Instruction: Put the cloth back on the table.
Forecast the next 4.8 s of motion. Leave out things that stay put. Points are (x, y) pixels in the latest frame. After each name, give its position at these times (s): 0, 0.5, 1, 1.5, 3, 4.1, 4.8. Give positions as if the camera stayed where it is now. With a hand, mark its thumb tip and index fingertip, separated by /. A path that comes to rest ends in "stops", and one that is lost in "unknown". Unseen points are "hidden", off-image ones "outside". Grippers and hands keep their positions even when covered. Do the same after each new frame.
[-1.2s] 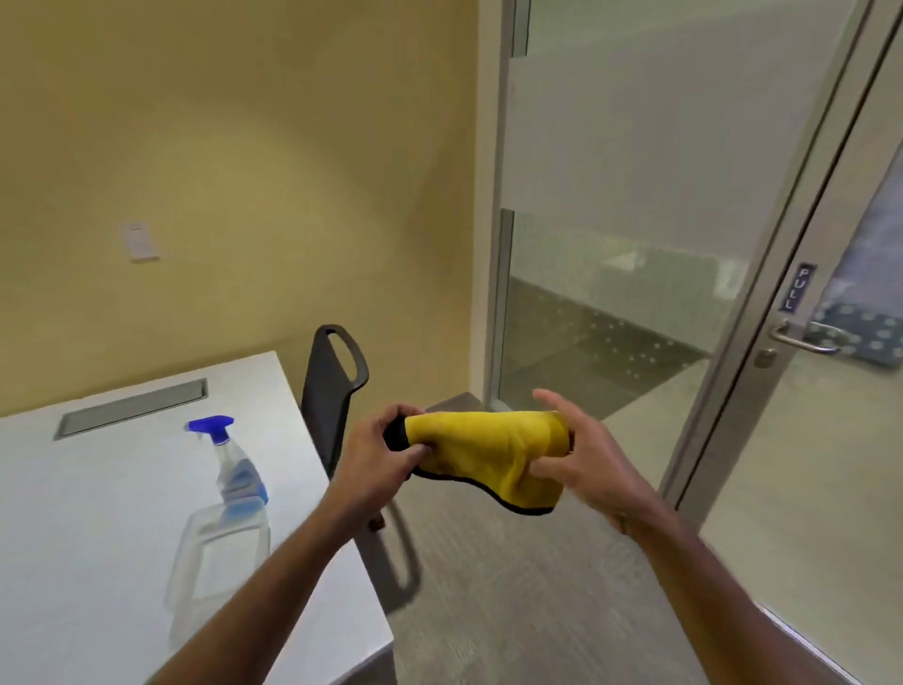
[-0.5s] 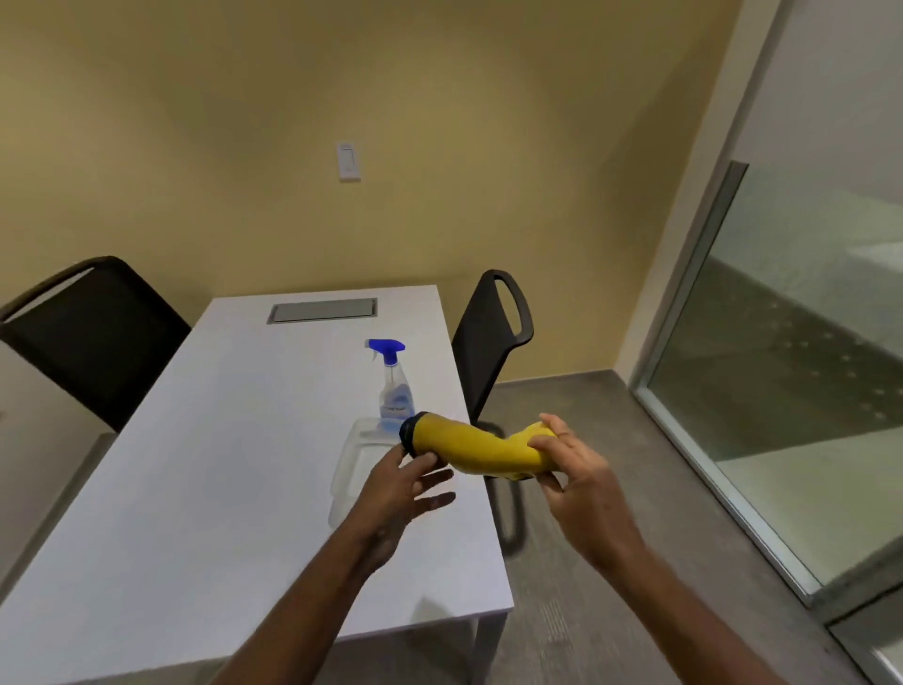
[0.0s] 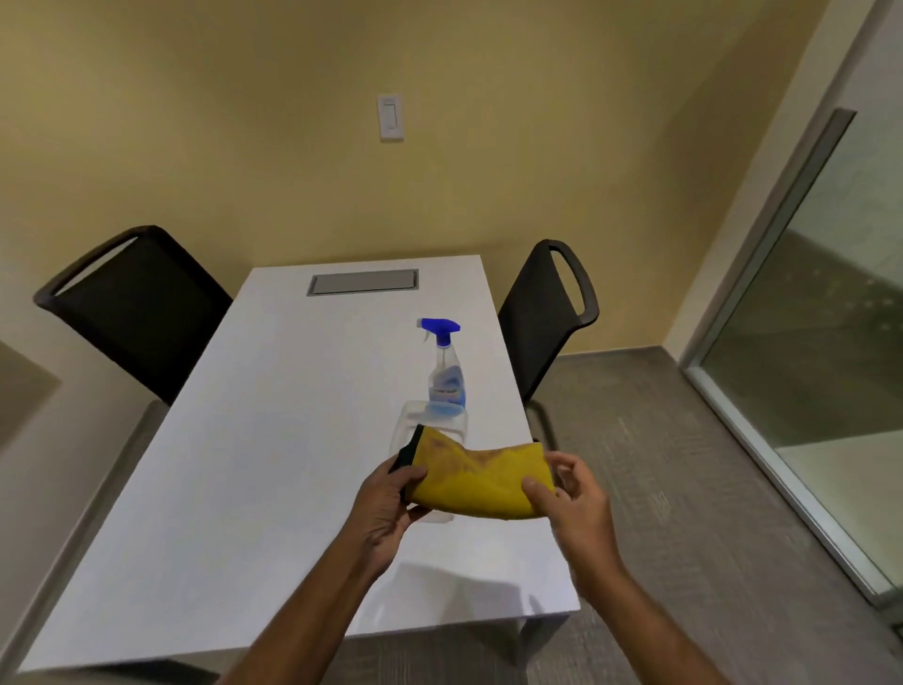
yellow cloth with black trim: (477, 479) (425, 457) (424, 455) (425, 451) (428, 466) stops
clear spray bottle with blue nozzle: (446, 369) (446, 369) (446, 369) (446, 369) (445, 360) (432, 400) (424, 392)
left hand: (424, 473)/(419, 452) (382, 442)/(385, 441) (403, 445)/(394, 443) (405, 442)/(399, 438) (434, 376)/(432, 354) (429, 405)/(423, 389) (409, 388)/(399, 376)
right hand: (525, 484)/(539, 460) (459, 456)/(474, 437) (443, 442)/(448, 436) (442, 437)/(446, 435) (441, 366)/(449, 352) (431, 406)/(439, 387) (434, 396)/(448, 385)

